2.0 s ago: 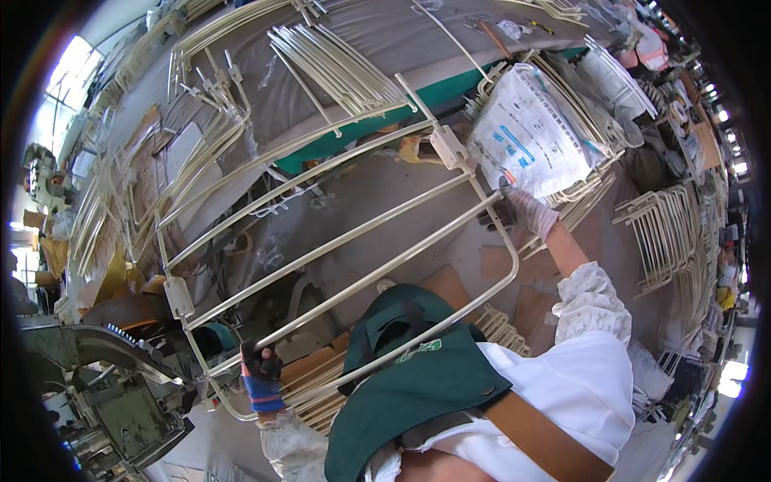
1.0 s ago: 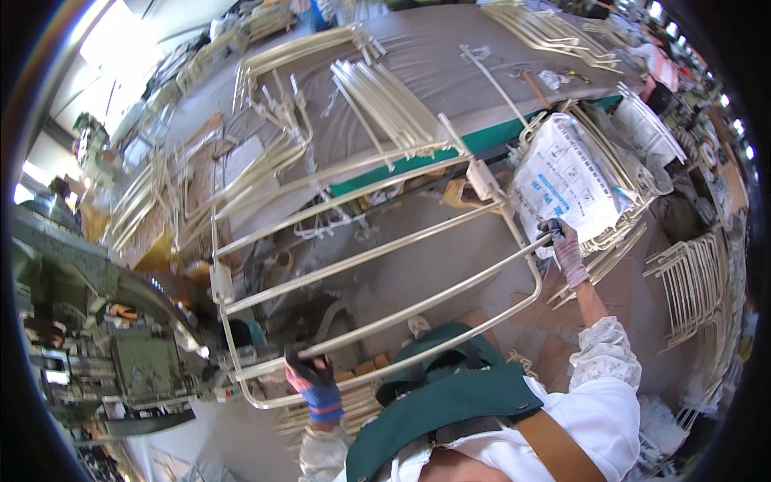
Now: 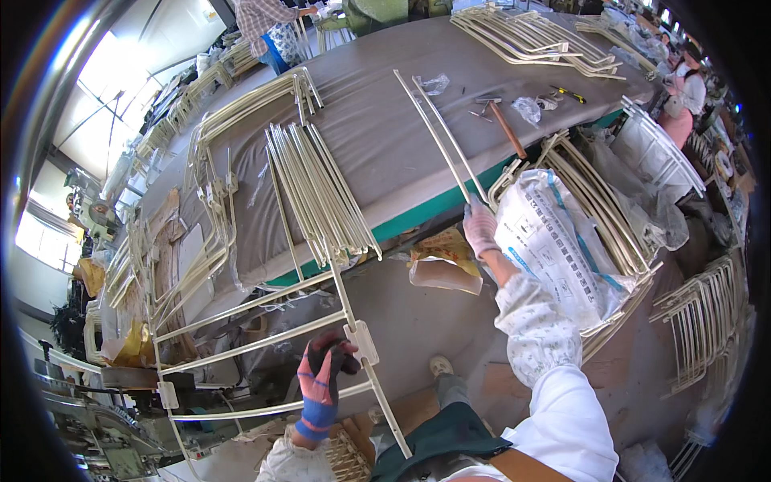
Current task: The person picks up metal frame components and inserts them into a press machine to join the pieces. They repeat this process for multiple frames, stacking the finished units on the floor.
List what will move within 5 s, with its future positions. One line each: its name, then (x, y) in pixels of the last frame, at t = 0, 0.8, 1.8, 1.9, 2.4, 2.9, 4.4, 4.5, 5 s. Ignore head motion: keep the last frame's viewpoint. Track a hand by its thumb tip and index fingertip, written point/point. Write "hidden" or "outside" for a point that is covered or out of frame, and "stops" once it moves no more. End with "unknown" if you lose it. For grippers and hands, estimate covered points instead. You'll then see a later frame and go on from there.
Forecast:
cream metal rail frame with crossbars: (255, 347) (255, 347) (255, 347) (255, 347) (255, 347) (255, 347) (218, 415) (218, 412) (224, 409)
straight cream metal rod: (436, 135) (387, 130) (430, 122) (433, 121) (446, 132) stops
straight cream metal rod: (283, 214) (283, 214) (283, 214) (283, 214) (283, 214) (284, 209) (240, 433) (243, 438) (241, 440)
left hand: (334, 350)/(338, 335) (302, 386)/(305, 377) (267, 409)/(265, 403) (272, 412)/(268, 406) (297, 440)/(291, 430) (302, 448)/(299, 440) (195, 441)/(204, 446) (193, 442)/(200, 444) (200, 441)/(209, 442)
right hand: (468, 205)/(472, 197) (303, 251)/(300, 251) (470, 170)/(486, 159) (468, 174)/(482, 161) (292, 255)/(290, 257) (305, 249)/(304, 250) (316, 435)/(319, 423) (316, 444)/(319, 433) (324, 446)/(310, 432)

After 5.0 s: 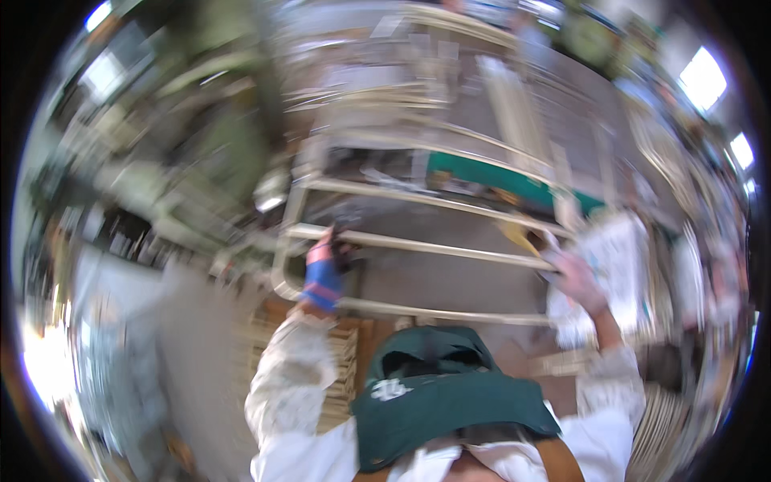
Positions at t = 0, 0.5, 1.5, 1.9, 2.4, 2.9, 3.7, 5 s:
cream metal rail frame with crossbars: (434, 201) (470, 208) (464, 209) (468, 214) (445, 209) (460, 215) stops
straight cream metal rod: (419, 246) (466, 237) (451, 261) (458, 267) (441, 265) (512, 254) (570, 143) (612, 147)
left hand: (330, 224)/(342, 232) (340, 218)/(347, 231) (330, 229)/(333, 238) (332, 230)/(336, 246) (337, 232)/(349, 244) (448, 209)/(436, 211) (685, 234)/(683, 220) (468, 209)/(463, 211)
right hand: (549, 275)/(546, 259) (590, 276)/(572, 271) (582, 230)/(571, 234) (581, 236)/(571, 238) (577, 231)/(571, 234) (614, 295)/(608, 295) (576, 192)/(579, 196) (609, 183)/(608, 177)

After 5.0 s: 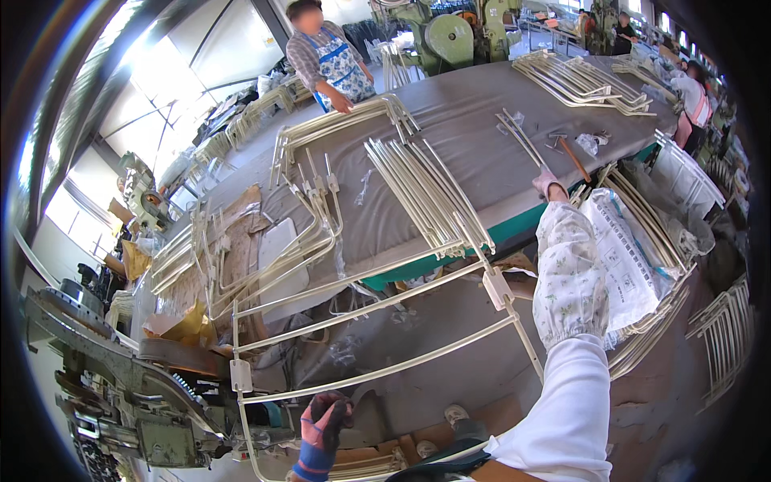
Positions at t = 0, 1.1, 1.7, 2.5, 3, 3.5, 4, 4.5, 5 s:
cream metal rail frame with crossbars: (379, 371) (365, 365) (375, 330) (381, 364) (375, 386) (364, 368) (364, 368) (346, 368) (357, 361)
straight cream metal rod: (524, 142) hidden (537, 156) stops
straight cream metal rod: hidden hidden hidden hidden (451, 188) (473, 152) (363, 379) (348, 412) (356, 404)
left hand: (340, 402)/(341, 402) (262, 480)/(252, 478) (261, 443)/(274, 442) (257, 454)/(260, 454) (269, 481)/(254, 477) (271, 456)/(252, 454) (305, 418)/(300, 387) (269, 427)/(282, 424) (283, 426)/(292, 421)
right hand: (542, 189)/(539, 182) (503, 282)/(504, 292) (522, 245)/(539, 243) (513, 245)/(514, 254) (487, 239)/(490, 240) (535, 219)/(538, 228) (586, 285)/(598, 292) (523, 342)/(523, 330) (519, 324)/(513, 312)

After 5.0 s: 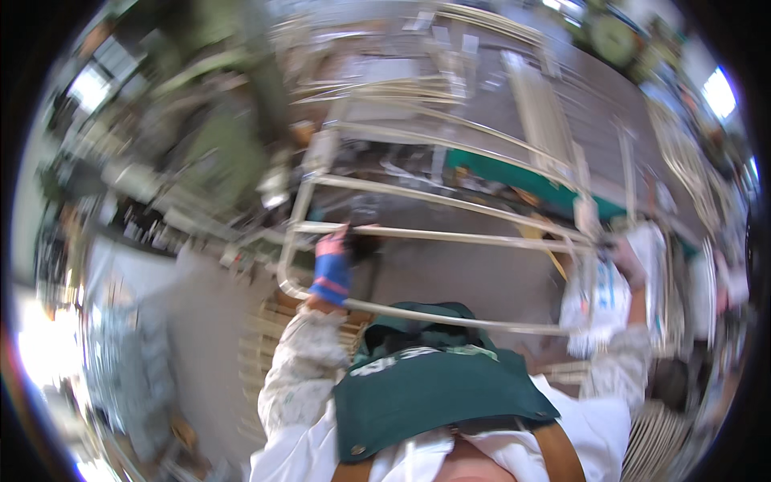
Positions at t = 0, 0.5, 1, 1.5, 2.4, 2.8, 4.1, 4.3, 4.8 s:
cream metal rail frame with crossbars: (446, 202) (455, 211) (456, 211) (452, 209) (449, 211) (455, 209) (462, 229) (462, 228) (458, 238)
straight cream metal rod: (446, 237) (483, 256) (466, 259) (452, 268) (450, 267) (460, 264) (454, 231) (454, 230) (451, 239)
left hand: (344, 229)/(356, 227) (341, 236)/(344, 232) (324, 231)/(333, 231) (352, 251)/(347, 241) (347, 237)/(354, 239) (362, 247)/(359, 241) (309, 272)/(311, 269) (307, 269)/(308, 274) (304, 272)/(306, 275)
right hand: (599, 251)/(595, 242) (598, 259)/(585, 257) (597, 242)/(584, 242) (589, 233)/(581, 236) (597, 244)/(581, 254) (590, 259)/(578, 268) (637, 225)/(639, 237) (628, 218)/(634, 232) (625, 233)/(627, 247)

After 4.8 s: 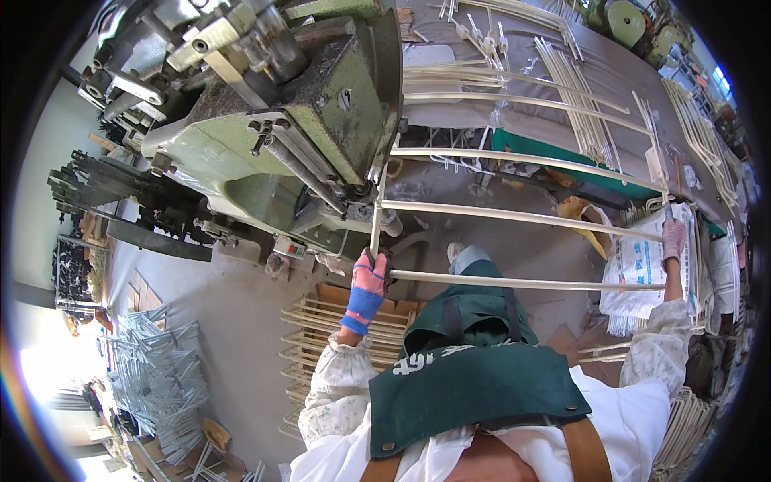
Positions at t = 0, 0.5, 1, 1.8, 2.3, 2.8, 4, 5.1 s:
cream metal rail frame with crossbars: (524, 217) (526, 191) (525, 191) (594, 165) (501, 373) (446, 366) (490, 338) (462, 373)
straight cream metal rod: (524, 217) (525, 221) (527, 232) (618, 224) (548, 325) (498, 320) (515, 276) (484, 325)
left hand: (382, 254)/(383, 257) (380, 257)/(381, 259) (383, 260)/(391, 254) (506, 256)/(509, 255) (536, 478)/(535, 469) (542, 450)/(549, 437) (625, 383)/(636, 368) (619, 374)/(625, 380)
right hand: (667, 211)/(668, 225) (673, 222)/(674, 223) (681, 245)/(683, 248) (693, 179)/(696, 175) (569, 203)/(553, 200) (424, 199)/(415, 198) (374, 195)/(372, 199) (360, 176)/(366, 183)

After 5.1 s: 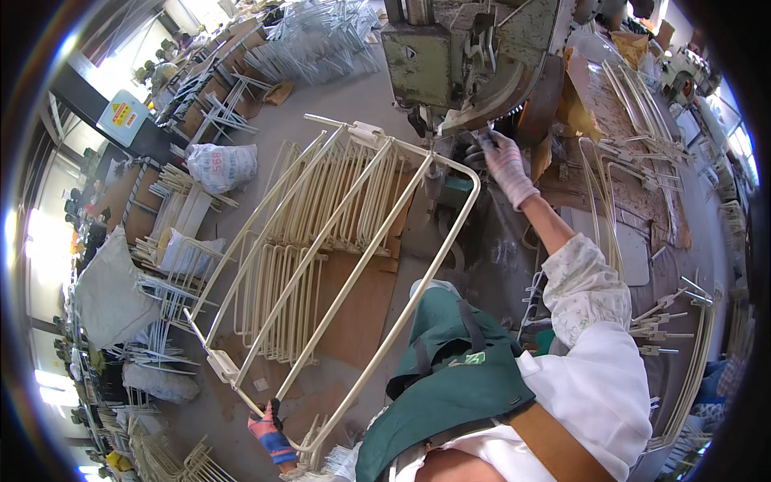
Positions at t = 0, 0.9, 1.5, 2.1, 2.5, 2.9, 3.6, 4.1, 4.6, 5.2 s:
cream metal rail frame with crossbars: (313, 251) (304, 251) (316, 311) (344, 275) (350, 281) (356, 285) (352, 277) (345, 270) (340, 267) (336, 276)
straight cream metal rod: (353, 278) (345, 274) (375, 338) (388, 305) (395, 307) (396, 326) (393, 318) (387, 316) stops
left hand: (268, 399)/(260, 404) (253, 389)/(256, 398) (264, 438)/(258, 439) (276, 416)/(271, 418) (281, 427)/(276, 429) (294, 442)/(288, 444) (263, 401)/(268, 402) (243, 397)/(242, 398) (239, 384)/(235, 387) (231, 386)/(239, 392)
right hand: (470, 146)/(465, 152) (472, 163)/(469, 170) (421, 174)/(438, 196) (441, 155)/(447, 163) (437, 159)/(443, 166) (435, 170)/(434, 170) (422, 158)/(416, 169) (424, 176)/(420, 184) (477, 181)/(478, 188) (481, 182)/(476, 188)

